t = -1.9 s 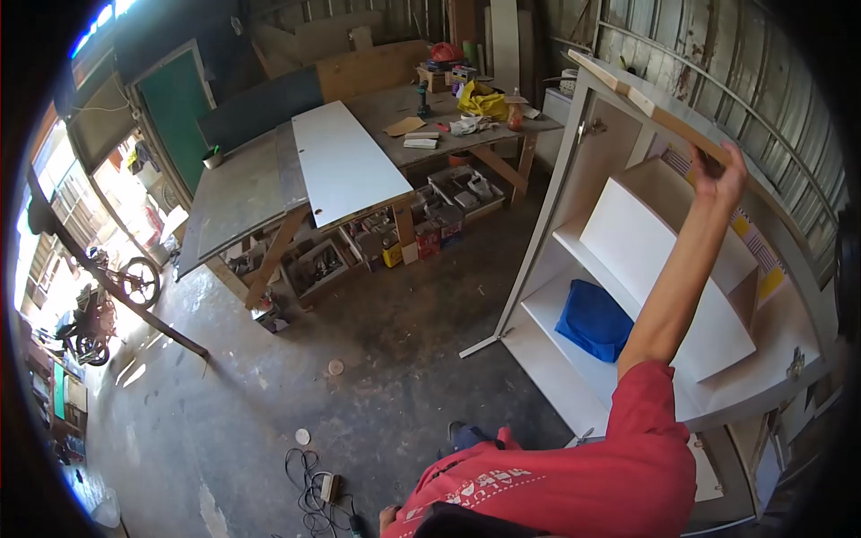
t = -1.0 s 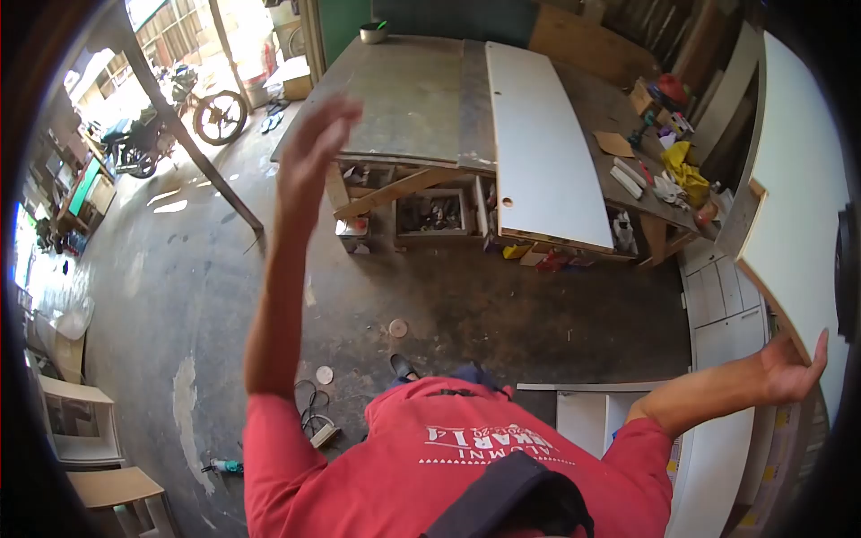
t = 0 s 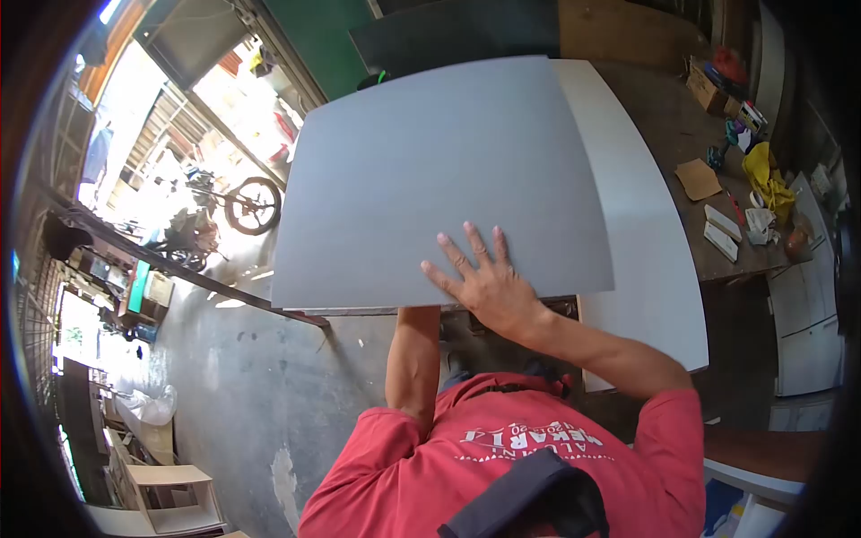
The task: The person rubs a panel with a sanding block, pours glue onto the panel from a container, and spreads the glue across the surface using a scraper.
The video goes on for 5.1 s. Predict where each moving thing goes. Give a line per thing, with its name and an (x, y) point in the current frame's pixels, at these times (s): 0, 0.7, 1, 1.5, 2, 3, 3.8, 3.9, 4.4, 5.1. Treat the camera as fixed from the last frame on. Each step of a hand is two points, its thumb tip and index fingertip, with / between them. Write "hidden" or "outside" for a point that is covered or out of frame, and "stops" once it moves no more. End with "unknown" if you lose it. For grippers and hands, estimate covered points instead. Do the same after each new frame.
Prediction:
grey laminate sheet: (441, 182) (419, 241) (415, 244) (428, 253) (429, 262) (430, 263) (374, 197) (359, 184) (412, 244) (427, 256)
left hand: (418, 245)/(435, 236) (398, 268)/(414, 262) (395, 328)/(407, 333) (318, 311)/(314, 304) (319, 321)/(320, 318) (320, 304)/(321, 305) (212, 235)/(221, 222) (201, 213)/(205, 198) (286, 200)/(278, 182) (337, 316)/(341, 318)
right hand: (460, 286)/(427, 262) (417, 298)/(392, 281) (428, 306)/(403, 289) (506, 312)/(521, 291) (509, 320)/(524, 309) (516, 308)/(524, 306) (550, 192)/(532, 167) (585, 158)/(564, 125) (512, 166)/(533, 147) (520, 317)/(510, 312)

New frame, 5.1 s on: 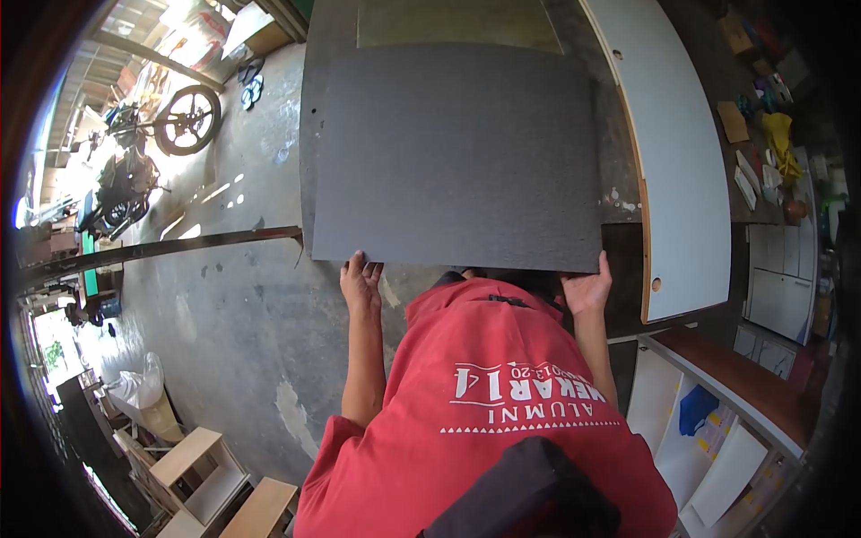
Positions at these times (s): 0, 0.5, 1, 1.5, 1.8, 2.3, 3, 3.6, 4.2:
white sanding block: (745, 190) (745, 190) (745, 190) (745, 190) (745, 190) (745, 190) (741, 189) (410, 160) (306, 143)
left hand: (356, 252)/(357, 251) (379, 264)/(383, 268) (463, 198)/(462, 176) (396, 141)/(376, 121) (378, 143)/(360, 126) (403, 240)/(382, 226) (393, 331)/(371, 326) (397, 220)/(366, 193) (398, 219)/(367, 193)
right hand: (607, 249)/(585, 237) (616, 239)/(635, 235) (530, 184)/(549, 159) (532, 186)/(552, 160) (583, 189)/(592, 169) (735, 186)/(744, 185) (744, 191)/(745, 192) (442, 178)/(437, 153) (339, 152)/(333, 139)

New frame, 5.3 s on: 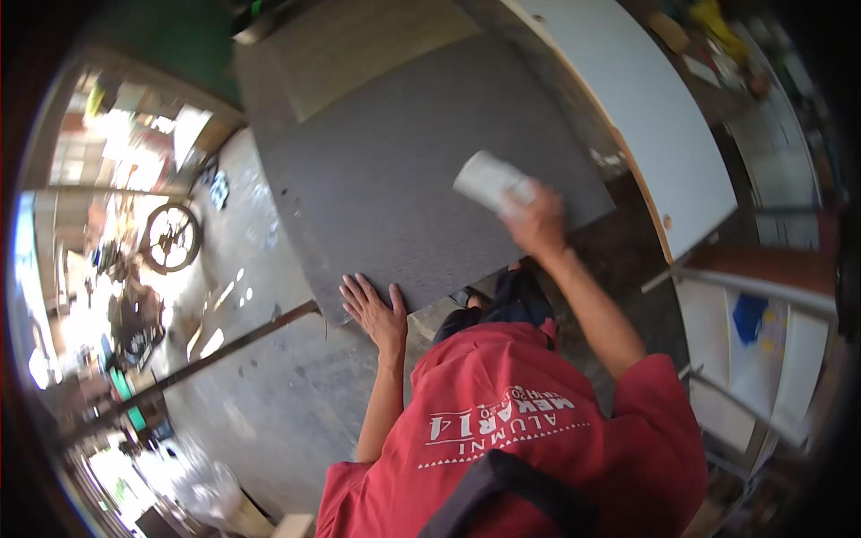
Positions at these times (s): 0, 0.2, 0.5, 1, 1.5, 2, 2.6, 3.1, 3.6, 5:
grey laminate sheet: (428, 172) (428, 172) (428, 172) (439, 177) (430, 186) (431, 167) (398, 108) (433, 187) (425, 151) outside
white sanding block: (494, 186) (512, 84) (312, 149) (382, 195) (553, 130) (642, 139) stops
left hand: (388, 285)/(353, 274) (386, 299)/(352, 284) (387, 299)/(350, 284) (379, 344)/(386, 333) (367, 340)/(352, 328) (400, 312)/(406, 278) (339, 306)/(355, 267) (439, 323)/(419, 278) (466, 376)/(473, 338) (415, 338)/(394, 310)
right hand: (509, 211)/(509, 187) (507, 105)/(514, 86) (334, 161)/(327, 147) (405, 230)/(394, 212) (556, 154)/(563, 136) (551, 227)/(544, 188) (583, 180)/(540, 160) (549, 272)/(527, 229) (493, 234)/(472, 220) (583, 101)/(570, 57)

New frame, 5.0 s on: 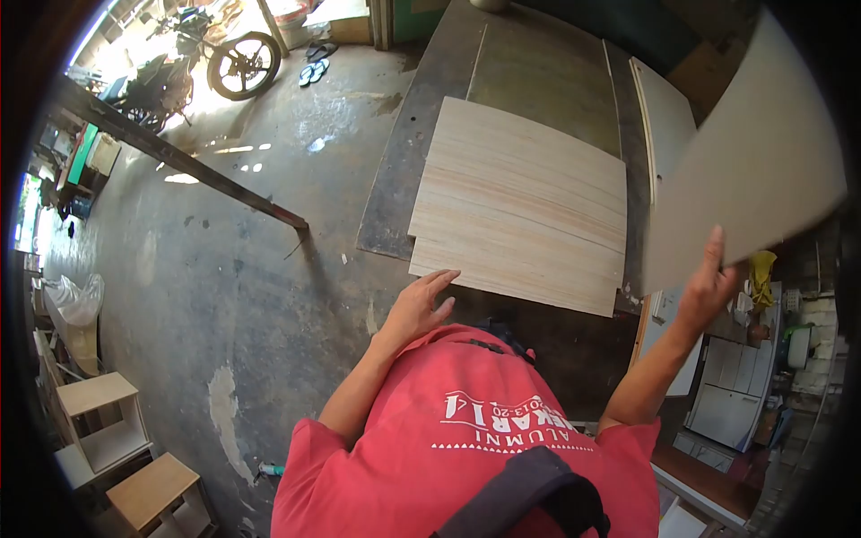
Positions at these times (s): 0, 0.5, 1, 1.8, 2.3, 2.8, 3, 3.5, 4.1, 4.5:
grey laminate sheet: (751, 172) (516, 201) (522, 195) stops
white sanding block: (670, 297) (670, 297) (670, 297) (686, 305) (708, 349) (727, 300) (735, 280) stops
left hand: (453, 303)/(458, 269) (438, 310)/(443, 292) (453, 293)/(459, 280) (574, 395)/(576, 381) (544, 435)/(540, 427) (586, 444)/(580, 439) (611, 430)/(604, 425) (624, 420)/(615, 415) (617, 421)/(609, 417) (616, 421)/(609, 417)
right hand: (708, 233)/(712, 215) (527, 294)/(510, 269) (621, 279)/(631, 268) (682, 317)/(692, 312) (716, 363)/(713, 358) (741, 320)/(738, 317) (751, 322)/(751, 320) (740, 315)/(742, 311) (751, 322)/(746, 318) (752, 320)/(752, 321)

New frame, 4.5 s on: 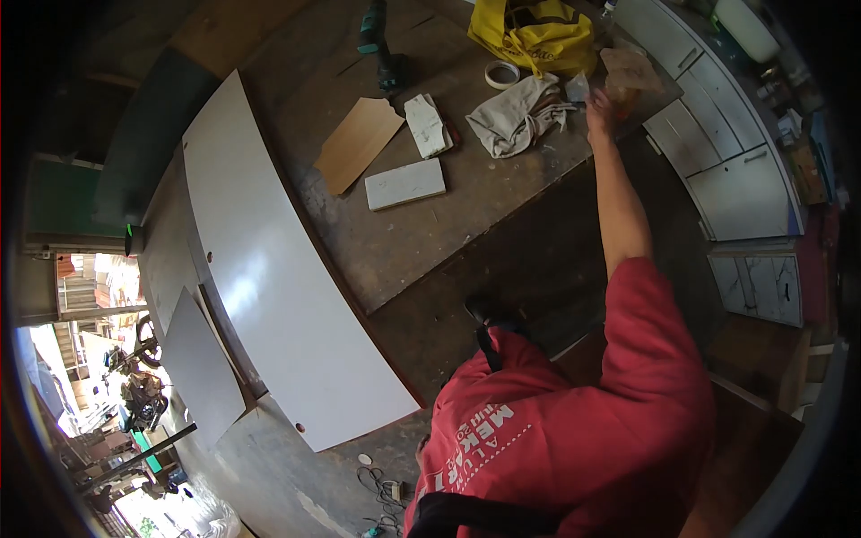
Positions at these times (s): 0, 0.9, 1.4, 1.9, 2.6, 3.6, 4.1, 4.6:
orange glue container: (622, 100) (634, 91) (412, 221) (272, 476) (243, 495) (184, 455) (172, 432) (183, 425)
glue-stained notched scraper: (631, 70) (540, 95) (437, 139) (242, 455) (220, 482) (172, 400) (217, 412) (183, 427)
left hand: (427, 434)/(427, 428) (440, 444)/(437, 439) (427, 451)/(422, 446) (384, 504)/(380, 498) (242, 496)/(235, 492) (186, 465)/(178, 449) (172, 433)/(167, 428) (186, 431)/(176, 426)
right hand: (587, 92)/(596, 90) (603, 91)/(613, 80) (419, 206)/(419, 187) (268, 478)/(248, 451) (204, 490)/(197, 475) (165, 403)/(172, 400) (200, 422)/(210, 410) (173, 429)/(175, 423)

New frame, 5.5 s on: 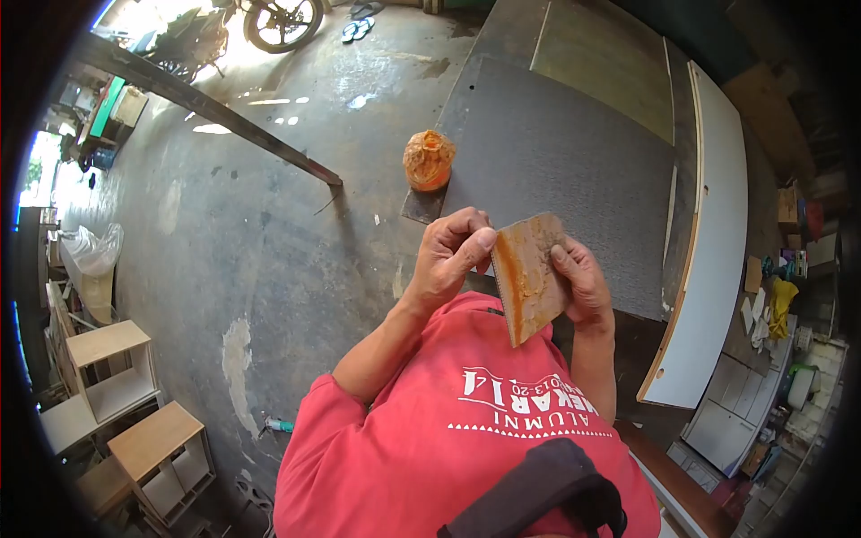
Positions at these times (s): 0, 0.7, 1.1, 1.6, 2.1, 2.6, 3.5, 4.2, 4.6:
glue-stained notched scraper: (533, 276) (520, 235) (488, 252) (467, 247) (524, 235) (473, 255) (493, 263) (461, 276) (458, 279)
left hand: (488, 229)/(481, 251) (231, 217)/(234, 211) (291, 239)/(300, 229) (418, 256)/(422, 255) (224, 260)/(226, 267) (417, 249)/(424, 250) (239, 235)/(248, 242) (402, 288)/(404, 261) (405, 247)/(414, 251)
right hand: (555, 245)/(532, 234) (542, 247)/(541, 235) (512, 268)/(509, 260) (501, 234)/(489, 217) (548, 223)/(530, 210) (508, 234)/(493, 222) (516, 248)/(504, 236) (487, 277)/(481, 263) (484, 257)/(467, 243)

